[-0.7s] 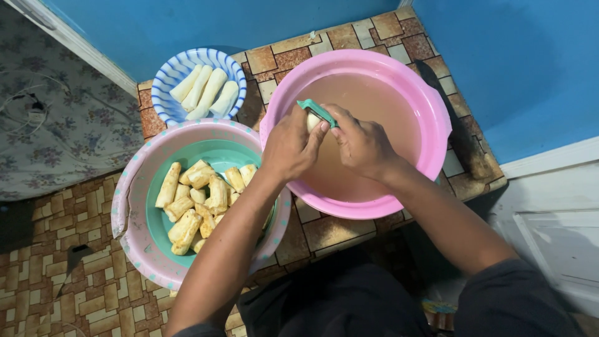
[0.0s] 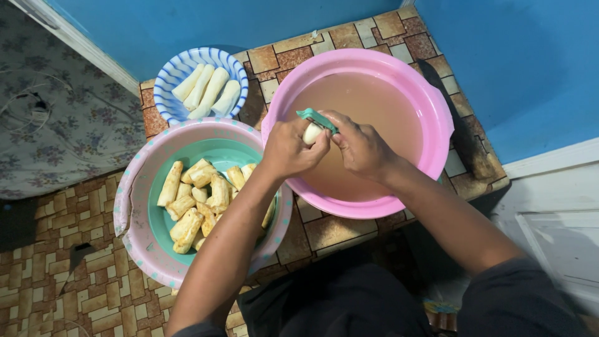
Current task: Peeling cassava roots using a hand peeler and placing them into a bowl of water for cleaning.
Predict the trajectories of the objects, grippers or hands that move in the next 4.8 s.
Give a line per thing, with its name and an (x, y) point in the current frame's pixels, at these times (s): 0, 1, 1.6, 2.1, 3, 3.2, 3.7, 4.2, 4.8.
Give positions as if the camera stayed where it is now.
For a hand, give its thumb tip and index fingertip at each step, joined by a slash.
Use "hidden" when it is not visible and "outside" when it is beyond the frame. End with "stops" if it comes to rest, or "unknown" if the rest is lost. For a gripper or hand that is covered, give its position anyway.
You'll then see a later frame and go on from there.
teal hand peeler: (318, 120) (320, 141) (359, 115) (364, 113) (355, 121) (357, 122) (360, 107) (328, 101) (331, 99)
peeled white cassava piece: (312, 134) (313, 153) (327, 143) (327, 142) (327, 136) (326, 136) (322, 125) (312, 117) (314, 117)
left hand: (326, 133)/(313, 138) (323, 172)/(314, 178) (327, 154)/(329, 136) (323, 154)/(317, 143) (326, 147)/(317, 138) (322, 148)/(316, 136) (312, 140)/(315, 125) (328, 124)/(318, 112) (326, 115)/(307, 125)
right hand: (329, 132)/(318, 113) (331, 140)/(324, 129) (368, 125)/(374, 124) (380, 121)/(387, 120) (374, 125)/(375, 121) (374, 129)/(372, 123) (372, 119)/(376, 110) (353, 117)/(345, 115) (353, 118)/(352, 112)

